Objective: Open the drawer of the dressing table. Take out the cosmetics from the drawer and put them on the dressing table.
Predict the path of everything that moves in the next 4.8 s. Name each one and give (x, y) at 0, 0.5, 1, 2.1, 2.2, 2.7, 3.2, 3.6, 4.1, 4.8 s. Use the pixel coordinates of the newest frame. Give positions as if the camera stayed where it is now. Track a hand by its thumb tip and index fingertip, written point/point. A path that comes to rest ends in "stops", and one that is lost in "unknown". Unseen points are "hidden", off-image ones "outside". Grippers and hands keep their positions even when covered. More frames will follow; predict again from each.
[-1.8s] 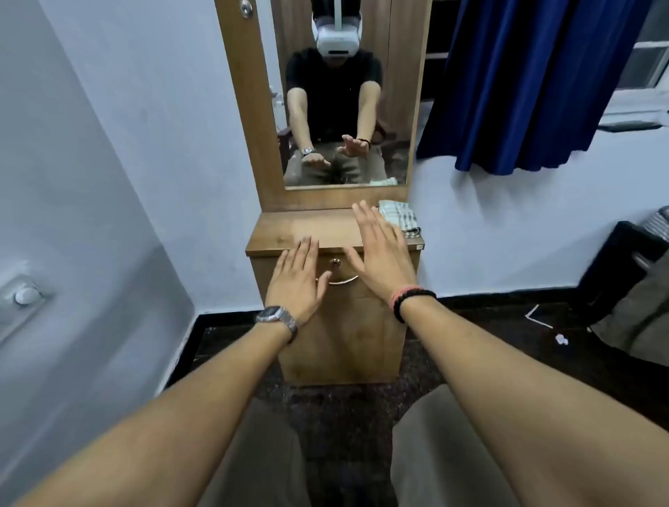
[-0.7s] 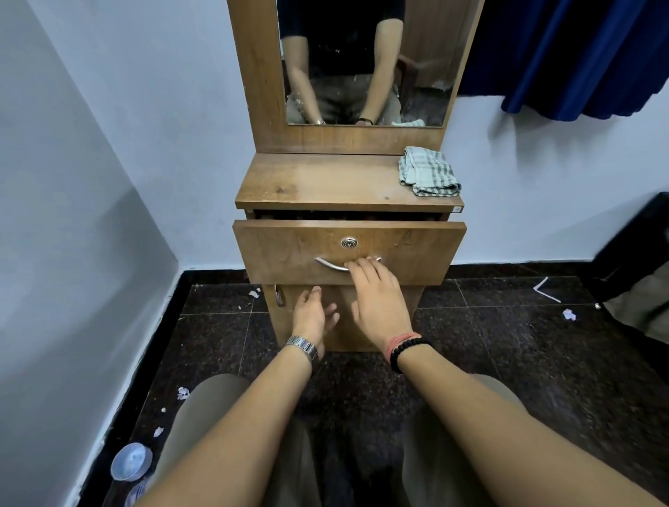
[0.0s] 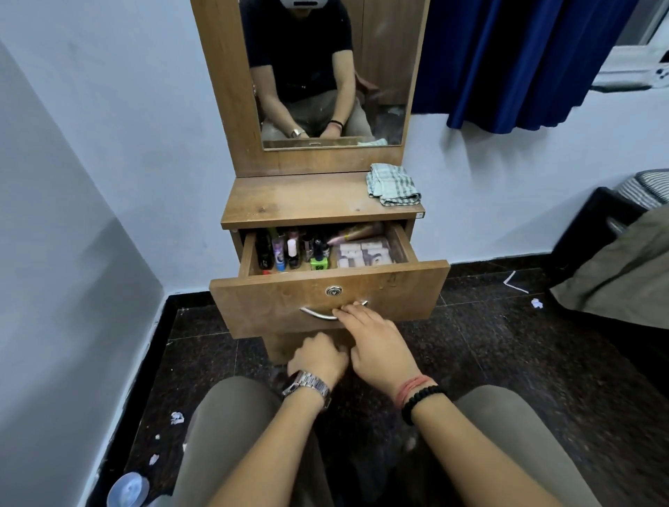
wooden drawer with metal handle: (332, 297) (336, 313) (324, 329) (322, 352) (321, 352) (332, 354) stops
flat clear pink cosmetics case: (364, 254) (364, 254) (364, 254) (364, 254) (364, 254) (364, 254) (364, 254) (397, 293) (397, 294) (383, 252)
left hand: (341, 344)/(328, 349) (282, 324)/(281, 278) (280, 359)/(281, 294) (288, 366)/(282, 327) (291, 364)/(284, 331) (275, 334)/(297, 324) (359, 302)/(354, 313) (368, 300)/(357, 303) (368, 295)/(359, 297) (349, 235)/(344, 247)
right hand: (354, 340)/(334, 303) (340, 344)/(330, 335) (334, 313)/(332, 301) (328, 350)/(330, 328) (329, 351)/(331, 328) (371, 322)/(364, 320) (396, 307)/(397, 332) (391, 309)/(385, 320) (389, 309)/(384, 316) (389, 314)/(386, 326)

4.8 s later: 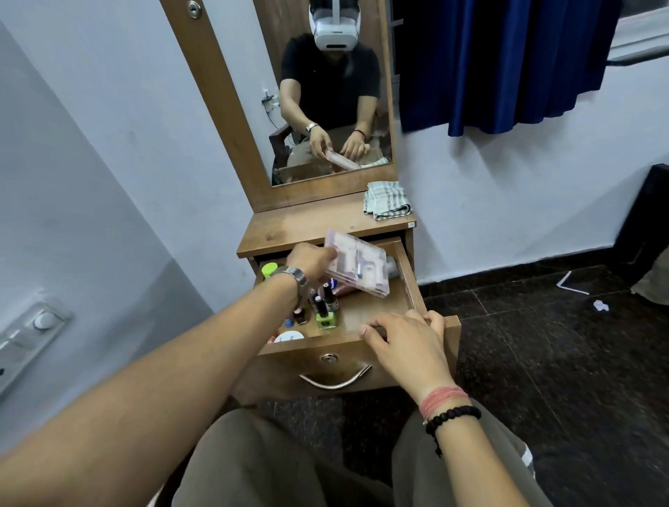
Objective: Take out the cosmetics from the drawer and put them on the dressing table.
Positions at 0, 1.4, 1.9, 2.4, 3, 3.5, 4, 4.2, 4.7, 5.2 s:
flat clear pink cosmetics case: (358, 262) (272, 223) (273, 218) stops
pink Vaseline lotion tube: (340, 284) (340, 284) (340, 284) (340, 284) (340, 284) (374, 270) (375, 271) (377, 273) (352, 269) (346, 249)
left hand: (334, 251)/(333, 262) (258, 234)/(251, 221) (263, 229)/(254, 218) (262, 225)/(255, 215) (293, 216)/(297, 201) (370, 276)/(368, 255) (363, 275)/(370, 256) (365, 275)/(373, 258) (366, 275)/(377, 257) (351, 261)/(368, 237)
right hand: (362, 318)/(366, 330) (316, 335)/(318, 320) (316, 334)/(316, 321) (318, 339)/(318, 340) (318, 335)/(320, 331) (319, 335)/(323, 327) (322, 337)/(326, 329) (323, 337)/(327, 327) (323, 337)/(326, 329) (366, 289)/(403, 255)

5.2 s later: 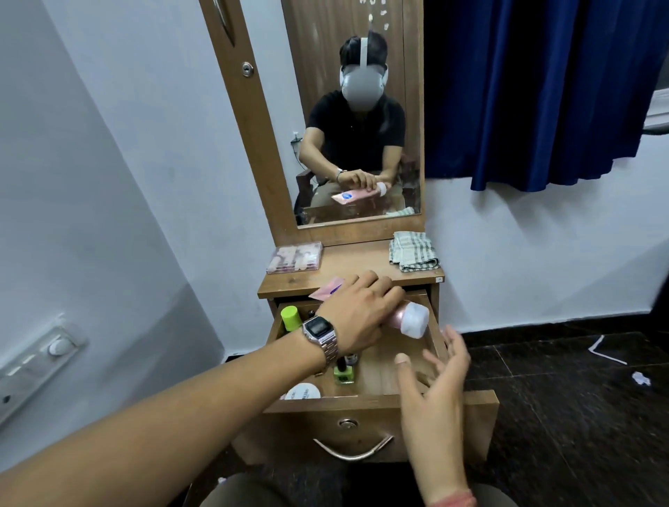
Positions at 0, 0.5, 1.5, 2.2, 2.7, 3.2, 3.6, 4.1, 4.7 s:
pink Vaseline lotion tube: (376, 307) (375, 294) (265, 214) (270, 215) stops
green nail polish bottle: (343, 371) (343, 371) (343, 371) (343, 371) (343, 371) (343, 371) (345, 373) (312, 301) (276, 270)
left hand: (379, 319)/(398, 294) (381, 321)/(348, 271) (281, 235)/(264, 220) (267, 251)/(250, 236) (307, 340)/(319, 326) (343, 354)/(355, 343) (341, 360)/(352, 355) (309, 282)/(307, 280) (276, 247)/(274, 247)
right hand: (397, 355)/(439, 322) (408, 352)/(417, 323) (324, 401)/(328, 366) (328, 409)/(326, 377) (331, 414)/(330, 396) (333, 413)/(333, 393) (334, 412)/(333, 390) (331, 412)/(331, 395) (330, 409)/(329, 387)

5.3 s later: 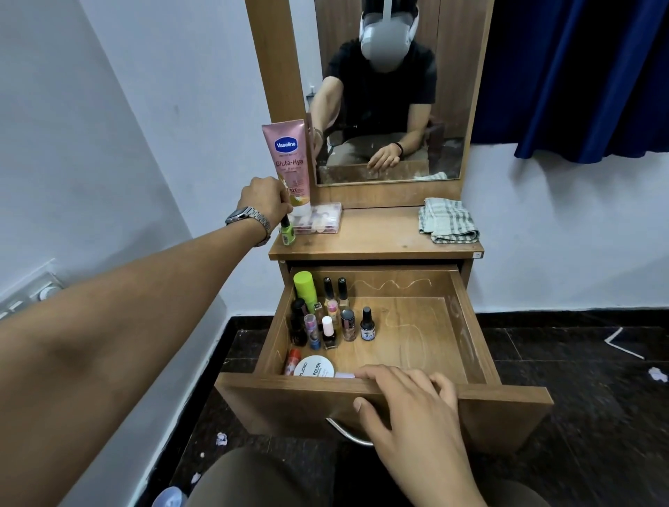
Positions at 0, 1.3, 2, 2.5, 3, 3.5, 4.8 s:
gold-beige nail polish bottle: (343, 294) (344, 296) (352, 277) (305, 227) (305, 230) (299, 231) (297, 225)
left hand: (290, 204)/(285, 204) (340, 279)/(344, 270) (352, 251)/(353, 244) (307, 198)/(308, 191) (302, 202)/(306, 196) (296, 200)/(298, 197) (327, 284)/(331, 275)

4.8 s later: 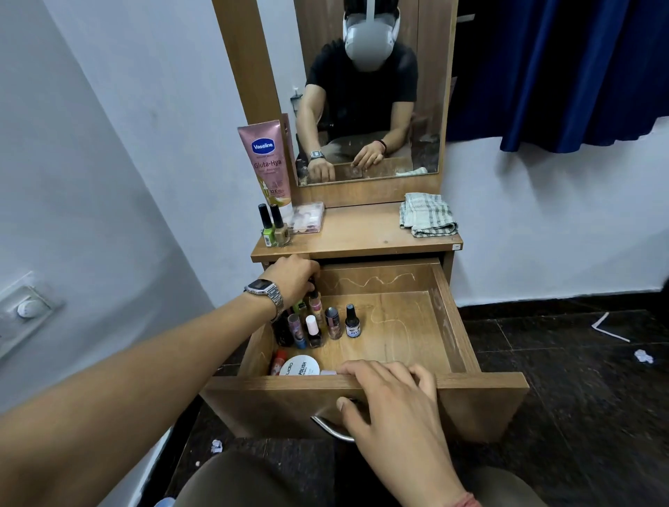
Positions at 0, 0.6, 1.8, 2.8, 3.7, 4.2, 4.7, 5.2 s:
orange-yellow nail polish bottle: (313, 290) (323, 269) (292, 229) stops
black nail polish bottle with white-blue label: (352, 322) (352, 322) (352, 322) (352, 322) (361, 301) (315, 228) (306, 227) (305, 226)
left hand: (310, 283)/(315, 274) (319, 241)/(323, 233) (287, 202)/(291, 193) (305, 326)/(309, 320) (298, 322)/(306, 320) (310, 324)/(316, 323) stops
right hand: (334, 395)/(333, 366) (335, 398)/(333, 369) (336, 396)/(332, 364) (340, 361)/(337, 351) (364, 294)/(359, 289) (314, 213)/(313, 211) (310, 215)/(303, 204) (319, 265)/(314, 252)

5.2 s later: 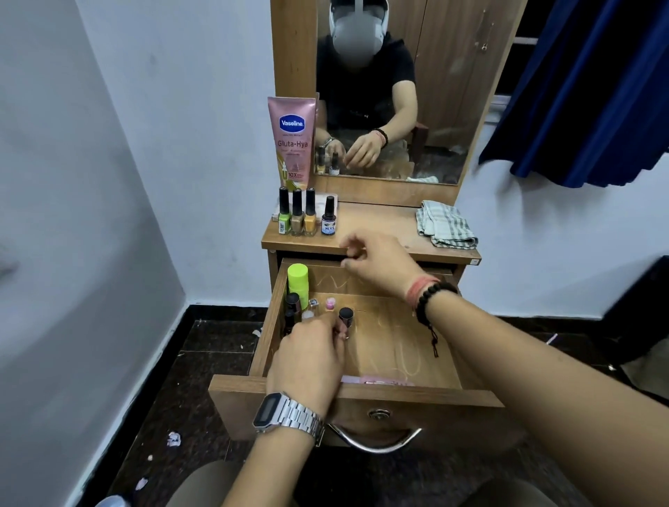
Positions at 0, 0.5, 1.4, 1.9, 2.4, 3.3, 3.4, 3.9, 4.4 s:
glittery pink bottle with wide dark cap: (346, 320) (345, 320) (372, 241) (361, 221) (351, 203) (346, 195) stops
yellow lip balm with pink cap: (330, 305) (330, 305) (330, 305) (330, 305) (330, 305) (330, 305) (330, 305) (333, 309) (369, 206)
right hand: (345, 262)/(340, 248) (344, 329)/(342, 308) (367, 244)/(374, 227) (359, 222)/(359, 209) (351, 200)/(355, 182) (366, 202)/(360, 184) (354, 241)/(336, 230) (345, 307)/(329, 304) (370, 198)/(377, 182)

